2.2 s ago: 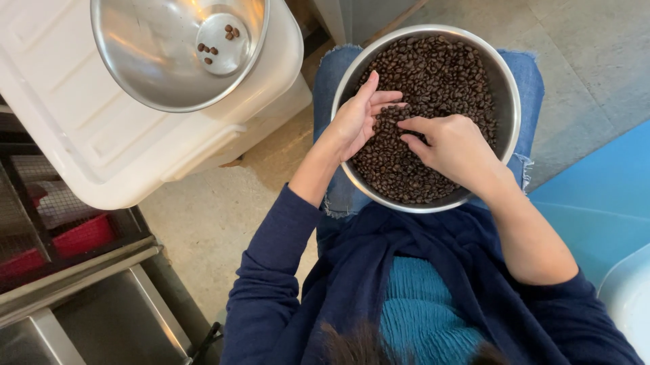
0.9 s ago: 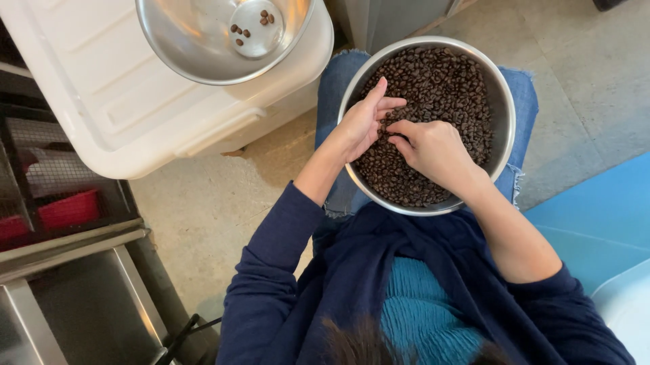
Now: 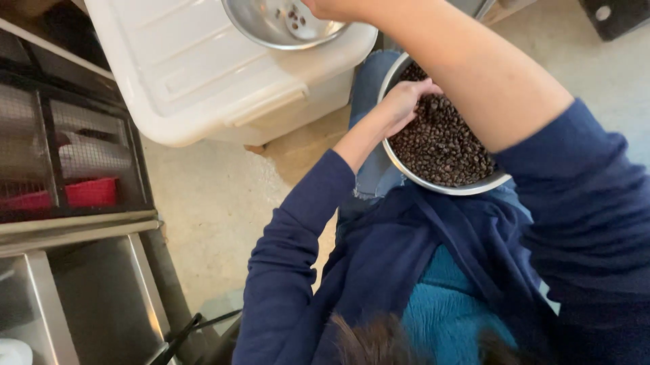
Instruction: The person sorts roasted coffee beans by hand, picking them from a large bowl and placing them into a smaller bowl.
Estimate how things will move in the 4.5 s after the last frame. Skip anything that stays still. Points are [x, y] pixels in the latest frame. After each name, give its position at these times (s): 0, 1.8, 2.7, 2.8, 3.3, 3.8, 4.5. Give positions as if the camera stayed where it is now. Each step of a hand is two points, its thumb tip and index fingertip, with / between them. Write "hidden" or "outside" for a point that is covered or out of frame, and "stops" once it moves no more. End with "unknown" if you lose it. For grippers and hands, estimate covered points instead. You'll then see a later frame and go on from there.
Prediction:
left hand: [434, 80]/[446, 89] [400, 77]/[413, 85] [406, 84]/[420, 93] [406, 84]/[422, 92] stops
right hand: [391, 4]/outside [479, 29]/[476, 37] [460, 97]/[457, 99] [460, 99]/[458, 89] [441, 138]/[437, 121] [449, 120]/[454, 112] [423, 114]/[415, 107]

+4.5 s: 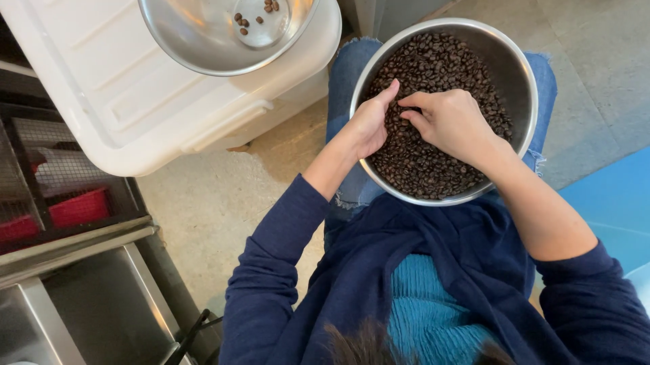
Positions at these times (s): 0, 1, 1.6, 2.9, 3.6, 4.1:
roasted coffee bean: hidden [403, 123] [438, 99] hidden hidden hidden
left hand: [395, 84]/[413, 88] [392, 78]/[416, 87] [398, 67]/[403, 84] [391, 78]/[417, 91] [390, 78]/[419, 91] [380, 78]/[413, 92]
right hand: [411, 112]/[402, 104] [417, 124]/[408, 117] [447, 94]/[436, 99] [435, 112]/[428, 102] [429, 106]/[425, 101] [469, 99]/[460, 105]

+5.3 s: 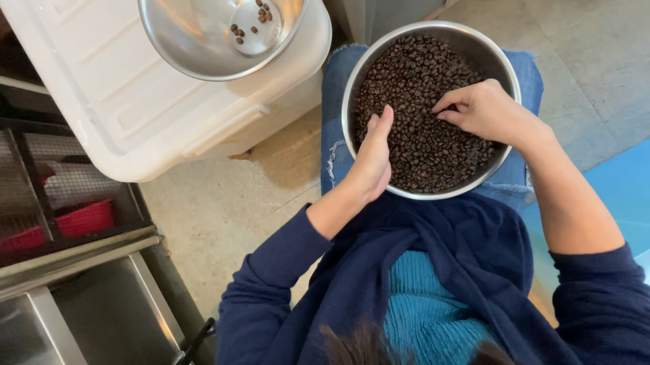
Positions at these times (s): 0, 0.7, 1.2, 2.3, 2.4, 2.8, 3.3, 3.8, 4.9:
left hand: [386, 109]/[393, 105] [386, 79]/[402, 87] [396, 63]/[390, 84] [397, 69]/[393, 84] [396, 69]/[392, 84] [385, 83]/[395, 89] [380, 91]/[391, 98] [409, 141]/[379, 105] [392, 79]/[401, 86]
right hand: [446, 118]/[438, 112] [455, 119]/[454, 116] [408, 121]/[406, 119] [419, 103]/[416, 97] [418, 104]/[413, 99] [391, 65]/[388, 62] [243, 16]/[249, 3] [456, 57]/[449, 44] [461, 71]/[451, 56]

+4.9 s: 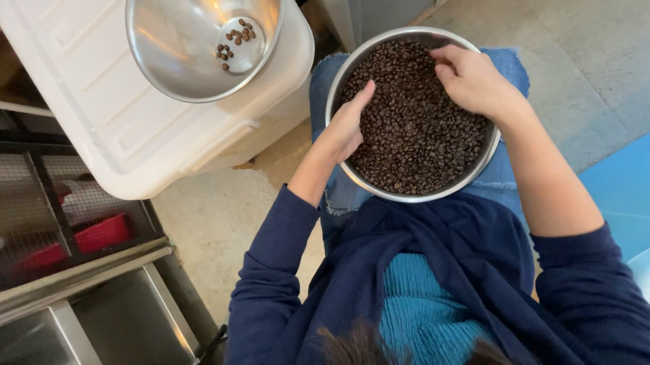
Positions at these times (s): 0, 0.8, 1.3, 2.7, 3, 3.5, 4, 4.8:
left hand: [370, 86]/[383, 90] [367, 83]/[385, 88] [367, 85]/[388, 87] [373, 70]/[372, 89] [367, 85]/[389, 93] [371, 80]/[402, 88] [367, 81]/[402, 88] [359, 95]/[378, 91]
right hand: [440, 72]/[430, 58] [418, 91]/[404, 72] [393, 112]/[389, 98] [390, 91]/[386, 89] [430, 66]/[427, 70] [427, 99]/[416, 97] [428, 125]/[419, 115] [453, 108]/[449, 99]

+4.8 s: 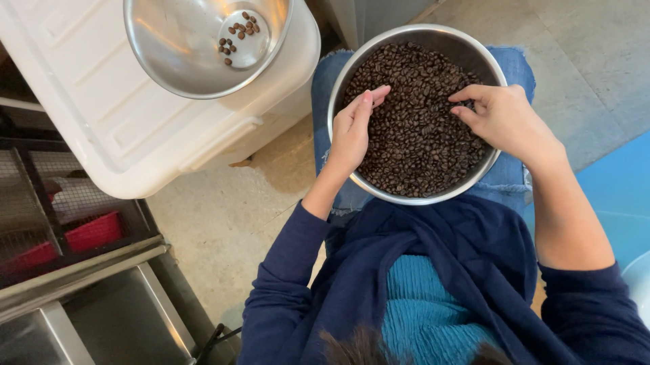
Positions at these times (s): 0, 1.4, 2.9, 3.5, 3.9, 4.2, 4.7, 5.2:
roasted coffee bean: hidden hidden [404, 103] [413, 95] [425, 88] [452, 80] hidden hidden
left hand: [368, 96]/[387, 92] [385, 77]/[378, 93] [374, 83]/[404, 91] [378, 74]/[406, 85] [371, 84]/[402, 90] [378, 89]/[396, 89] [377, 126]/[367, 108] [358, 161]/[357, 144]
right hand: [462, 110]/[457, 102] [414, 116]/[407, 109] [416, 109]/[408, 99] [424, 88]/[415, 94] [434, 86]/[430, 86] [460, 80]/[455, 85] [427, 146]/[416, 141] [412, 156]/[403, 147]

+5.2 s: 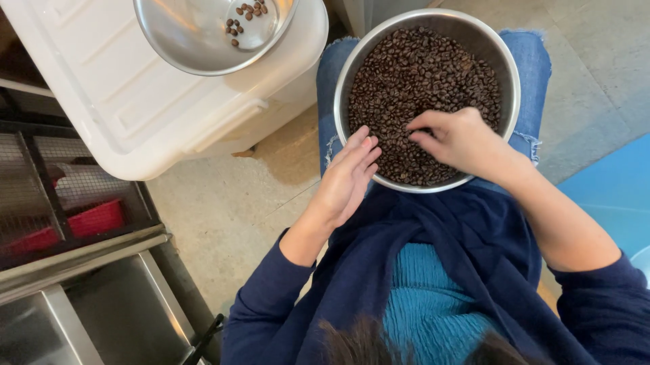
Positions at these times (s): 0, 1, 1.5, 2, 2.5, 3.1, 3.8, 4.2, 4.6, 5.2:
roasted coffee bean: hidden [411, 112] [426, 93] hidden hidden hidden hidden hidden hidden hidden
left hand: [366, 140]/[365, 126] [376, 111]/[377, 115] [373, 106]/[379, 111] [374, 84]/[386, 90] [352, 101]/[367, 102] [355, 115]/[367, 113] [376, 63]/[397, 70] [387, 48]/[387, 68] [391, 46]/[385, 67] [377, 67]/[402, 75]
right hand: [419, 138]/[410, 129] [421, 117]/[417, 110] [436, 90]/[429, 90] [466, 89]/[455, 87] [445, 156]/[425, 150] [434, 108]/[424, 97] [484, 73]/[478, 68] [464, 79]/[457, 73] [422, 88]/[416, 79] [425, 79]/[424, 76]

